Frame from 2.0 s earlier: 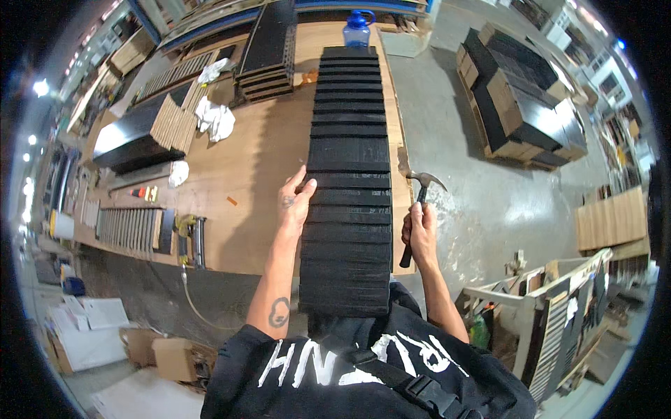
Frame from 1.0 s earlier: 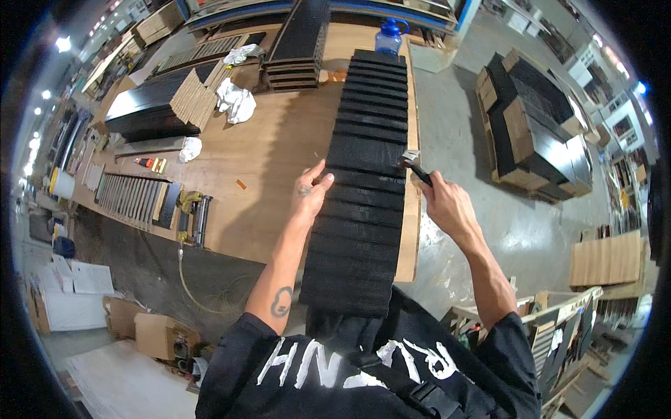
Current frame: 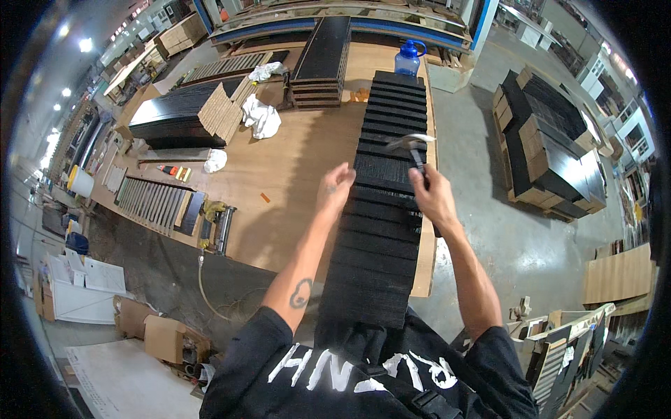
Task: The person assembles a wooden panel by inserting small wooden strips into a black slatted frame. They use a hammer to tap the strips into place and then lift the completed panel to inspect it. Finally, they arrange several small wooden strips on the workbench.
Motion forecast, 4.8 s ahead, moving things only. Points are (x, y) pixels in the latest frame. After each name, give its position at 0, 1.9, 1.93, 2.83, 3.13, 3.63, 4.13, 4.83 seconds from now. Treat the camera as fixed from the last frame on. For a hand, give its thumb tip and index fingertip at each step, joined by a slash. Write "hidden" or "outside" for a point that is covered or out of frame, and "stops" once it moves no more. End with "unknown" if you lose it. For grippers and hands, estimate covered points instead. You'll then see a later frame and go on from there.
claw hammer with black handle: (418, 163) (436, 189) (439, 186) (438, 176) (443, 171) (443, 163) (441, 161) (377, 114)
left hand: (352, 174)/(343, 163) (358, 160)/(351, 148) (359, 160)/(352, 148) (362, 150)/(354, 137) (360, 140)/(350, 133) (363, 137)/(353, 125) (362, 139)/(353, 127) (364, 139)/(353, 131)
right hand: (409, 171)/(418, 181) (436, 179)/(431, 187) (436, 177)/(432, 185) (435, 169)/(433, 176) (440, 164)/(437, 170) (441, 155)/(438, 160) (437, 155)/(433, 156) (379, 123)/(386, 120)

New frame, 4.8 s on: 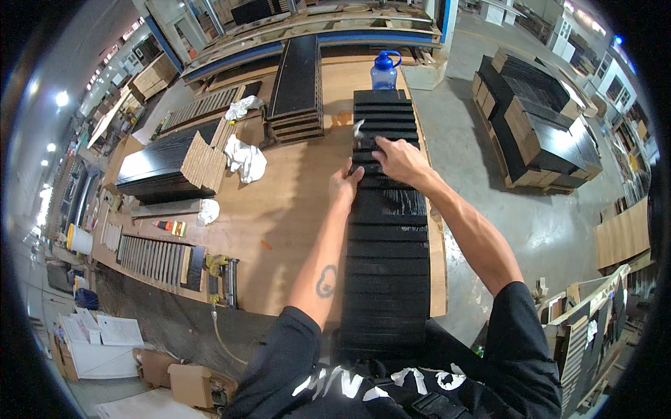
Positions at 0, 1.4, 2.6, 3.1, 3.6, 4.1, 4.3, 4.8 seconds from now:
claw hammer with black handle: (373, 144) (437, 164) (440, 142) (401, 129) (385, 144) (436, 150) (433, 152) (430, 153)
left hand: (362, 169)/(350, 161) (363, 152)/(350, 144) (360, 152)/(348, 146) (361, 154)/(348, 150) (366, 156)/(355, 153) (364, 152)/(352, 148) (360, 152)/(349, 148) (357, 155)/(347, 148)
right hand: (377, 153)/(383, 148) (433, 157)/(432, 166) (438, 151)/(442, 147) (404, 142)/(409, 134) (390, 150)/(394, 141) (425, 156)/(431, 156) (421, 159)/(427, 157) (420, 158)/(421, 157)

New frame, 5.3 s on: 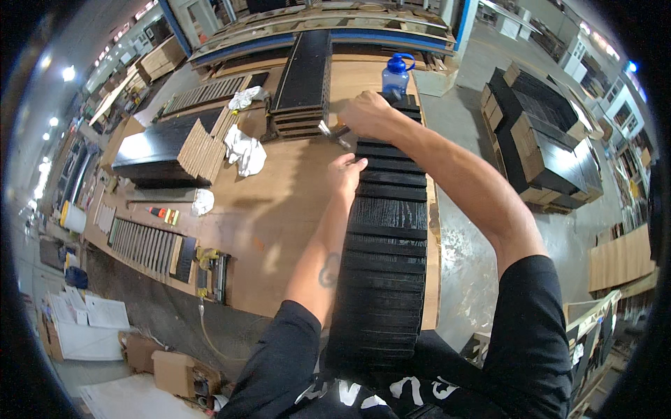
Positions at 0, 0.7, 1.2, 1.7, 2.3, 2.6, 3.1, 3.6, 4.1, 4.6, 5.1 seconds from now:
claw hammer with black handle: (341, 131) (336, 122) (446, 184) (434, 163) (447, 175) (440, 185) (435, 153) (341, 129) (406, 114) (437, 152) (454, 167)
left hand: (366, 161)/(352, 157) (363, 162)/(348, 154) (362, 161)/(352, 152) (363, 158)/(352, 151) (364, 154)/(355, 151) (359, 154)/(350, 152) (363, 152)/(354, 149) (362, 153)/(355, 159) (371, 145)/(359, 138) (370, 152)/(357, 142) (369, 153)/(357, 144)
right hand: (358, 126)/(357, 123) (354, 123)/(347, 115) (441, 185)/(440, 183) (422, 171)/(428, 170) (439, 174)/(439, 175) (433, 186)/(432, 179) (425, 158)/(425, 157) (365, 129)/(362, 127) (408, 128)/(413, 121) (428, 160)/(429, 156) (445, 165)/(446, 168)

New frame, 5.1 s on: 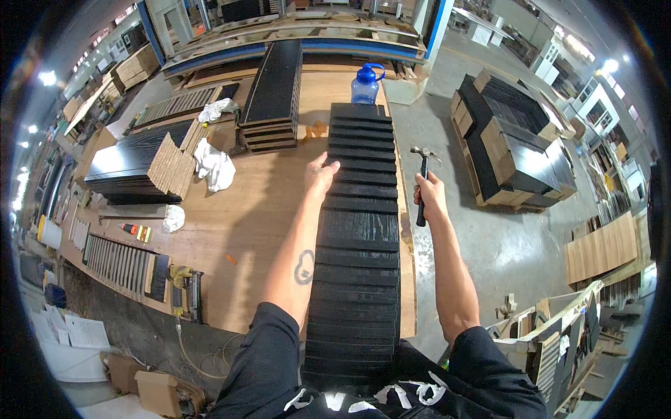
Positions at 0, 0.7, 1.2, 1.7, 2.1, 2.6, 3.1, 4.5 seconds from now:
claw hammer with black handle: (425, 175) (411, 169) (410, 170) (409, 173) (410, 158) (310, 117) (354, 110) (409, 163)
left hand: (338, 164)/(325, 155) (337, 151)/(325, 141) (332, 153)/(321, 144) (334, 152)/(321, 143) (336, 144)/(324, 138) (333, 151)/(318, 151) (336, 147)/(322, 138) (334, 146)/(322, 134)
right hand: (416, 174)/(417, 176) (403, 168)/(403, 171) (403, 169)/(404, 175) (401, 170)/(403, 177) (401, 158)/(401, 161) (330, 115)/(329, 116) (361, 118)/(360, 108) (400, 159)/(401, 165)

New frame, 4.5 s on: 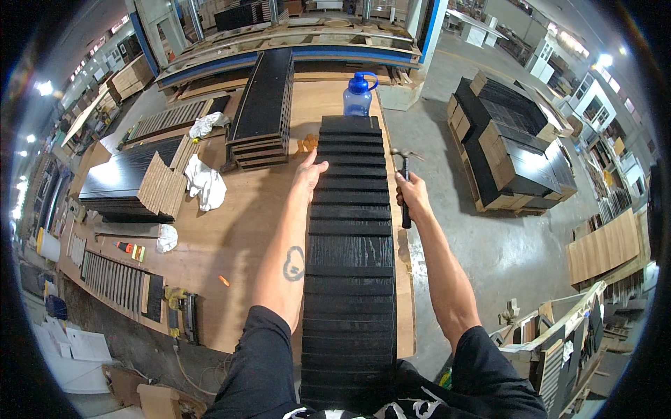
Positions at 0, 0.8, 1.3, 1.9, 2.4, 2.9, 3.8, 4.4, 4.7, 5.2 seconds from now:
claw hammer with black handle: (406, 178) (409, 167) (326, 127) (366, 119) (398, 159) (398, 150) (307, 133) (322, 118) (412, 159) (403, 178)
left hand: (327, 162)/(314, 149) (328, 162)/(314, 148) (326, 162)/(313, 154) (327, 149)/(317, 147) (327, 153)/(315, 152) (321, 144)/(316, 144) (328, 160)/(316, 156) stops
right hand: (396, 174)/(397, 181) (400, 164)/(400, 169) (343, 139)/(344, 132) (361, 128)/(366, 129) (385, 163)/(383, 155) (385, 154)/(392, 153) (323, 131)/(323, 128) (336, 127)/(337, 120) (400, 159)/(403, 167) (396, 176)/(396, 183)

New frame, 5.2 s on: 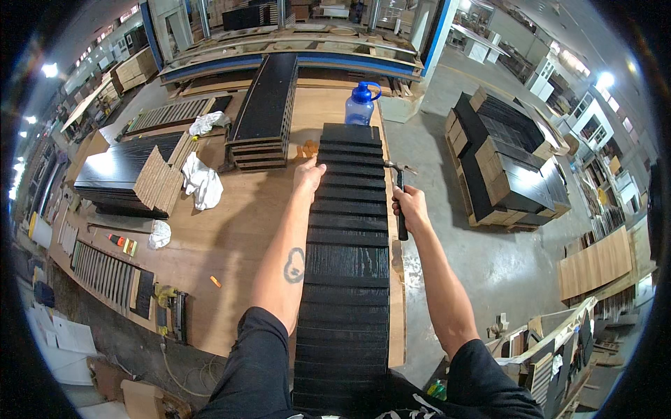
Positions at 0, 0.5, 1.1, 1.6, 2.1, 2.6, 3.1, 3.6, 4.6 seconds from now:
claw hammer with black handle: (401, 190) (407, 169) (394, 160) (401, 177) (403, 176) (393, 158) (395, 160) (359, 119) (350, 119)
right hand: (394, 187)/(394, 194) (392, 168)/(394, 171) (392, 154)/(392, 160) (397, 169)/(394, 175) (399, 168)/(397, 174) (384, 159)/(395, 163) (384, 160)/(390, 160) (361, 130)/(364, 124) (353, 128)/(346, 116)

